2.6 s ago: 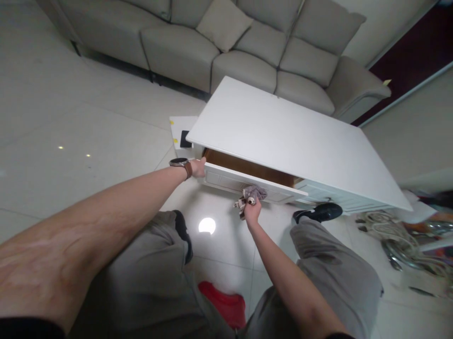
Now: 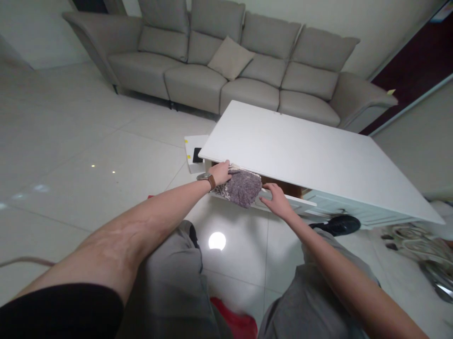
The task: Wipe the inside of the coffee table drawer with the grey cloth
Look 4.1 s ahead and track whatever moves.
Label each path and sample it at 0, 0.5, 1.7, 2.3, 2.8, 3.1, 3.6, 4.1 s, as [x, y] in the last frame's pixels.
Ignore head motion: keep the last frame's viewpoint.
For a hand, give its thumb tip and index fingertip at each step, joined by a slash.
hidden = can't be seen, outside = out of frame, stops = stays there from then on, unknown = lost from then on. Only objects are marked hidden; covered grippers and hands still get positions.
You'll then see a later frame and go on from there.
left hand: [230, 175]/[229, 167] [237, 181]/[243, 179] [240, 193]/[240, 182] stops
right hand: [260, 197]/[261, 188] [276, 202]/[275, 195] [272, 206]/[272, 194] stops

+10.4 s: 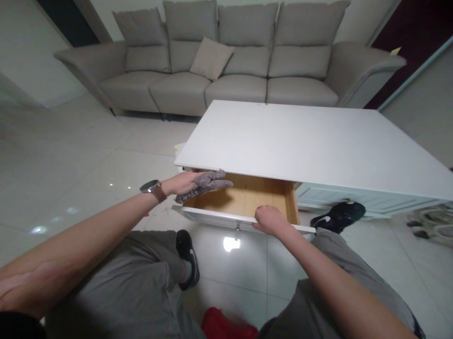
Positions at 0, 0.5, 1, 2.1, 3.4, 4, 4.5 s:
grey patterned cloth: hidden hidden [208, 181] [224, 151] stops
white wooden drawer: [241, 209] [240, 211] [240, 211] [241, 212] [243, 188] stops
right hand: [256, 223]/[259, 220] [255, 227]/[257, 222] [255, 227]/[257, 225] [253, 228]/[253, 225] [255, 184]/[258, 166] [256, 182]/[257, 167] [261, 180]/[260, 166]

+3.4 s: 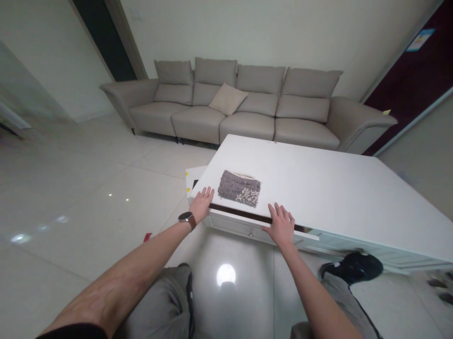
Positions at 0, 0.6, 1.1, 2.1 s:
left hand: [207, 212]/[215, 191] [209, 199]/[215, 190] stops

